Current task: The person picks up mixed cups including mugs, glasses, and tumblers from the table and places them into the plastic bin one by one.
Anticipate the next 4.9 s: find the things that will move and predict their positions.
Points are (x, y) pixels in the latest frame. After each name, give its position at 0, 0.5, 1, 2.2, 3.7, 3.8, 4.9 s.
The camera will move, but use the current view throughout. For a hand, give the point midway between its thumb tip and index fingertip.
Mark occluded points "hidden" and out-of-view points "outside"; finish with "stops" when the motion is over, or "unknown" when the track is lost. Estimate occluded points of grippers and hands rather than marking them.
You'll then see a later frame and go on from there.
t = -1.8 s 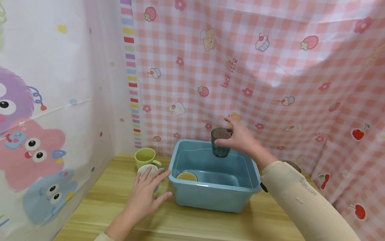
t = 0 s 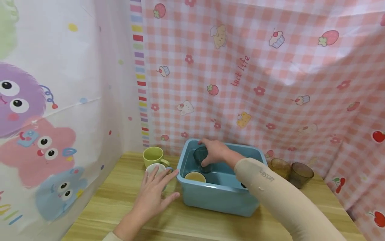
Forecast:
dark smoky glass tumbler: (202, 159) (199, 162) (198, 165) stops
right hand: (198, 152) (196, 157) (197, 163) (208, 145) (291, 139) (295, 141) (294, 165)

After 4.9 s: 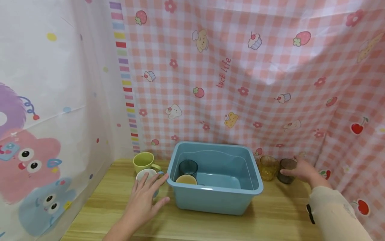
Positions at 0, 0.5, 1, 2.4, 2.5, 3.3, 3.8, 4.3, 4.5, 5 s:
dark smoky glass tumbler: (287, 171) (286, 171) (290, 175) (301, 177) (300, 175) (239, 166) (222, 172) (216, 174) (213, 177) (213, 181)
right hand: (283, 161) (282, 160) (287, 160) (295, 162) (293, 160) (239, 153) (222, 158) (214, 162) (211, 165) (211, 173)

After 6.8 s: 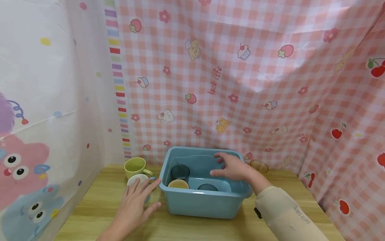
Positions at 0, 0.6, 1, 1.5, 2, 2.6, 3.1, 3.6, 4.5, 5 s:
amber glass tumbler: (259, 168) (259, 168) (259, 168) (257, 171) (257, 171) (255, 170) (256, 171) (255, 170) (264, 168) (267, 162)
right hand: (210, 162) (252, 149) (258, 155) (255, 161) (254, 162) (253, 161) (253, 161) (254, 161) (263, 158) (267, 150)

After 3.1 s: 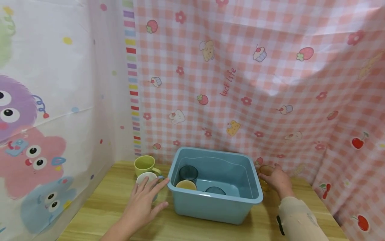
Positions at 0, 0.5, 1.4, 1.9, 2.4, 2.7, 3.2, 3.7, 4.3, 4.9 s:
amber glass tumbler: (266, 177) (266, 176) (276, 175) (280, 168) (276, 161) (272, 157) (261, 149) (248, 145) (232, 147) (222, 156)
right hand: (264, 167) (264, 166) (274, 164) (279, 156) (275, 149) (271, 144) (260, 137) (246, 136) (230, 138) (218, 145)

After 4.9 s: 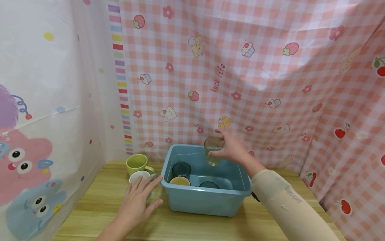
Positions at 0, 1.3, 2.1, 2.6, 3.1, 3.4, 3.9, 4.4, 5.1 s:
amber glass tumbler: (214, 151) (201, 159) (200, 172) stops
right hand: (210, 140) (196, 151) (197, 163) (197, 175) (201, 174) (200, 173) (205, 169) (211, 171) (214, 160)

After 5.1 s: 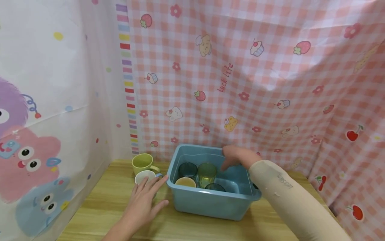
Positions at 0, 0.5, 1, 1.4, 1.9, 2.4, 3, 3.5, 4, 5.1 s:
right hand: (220, 161) (225, 152) (240, 153) (251, 161) (253, 177) (250, 182) stops

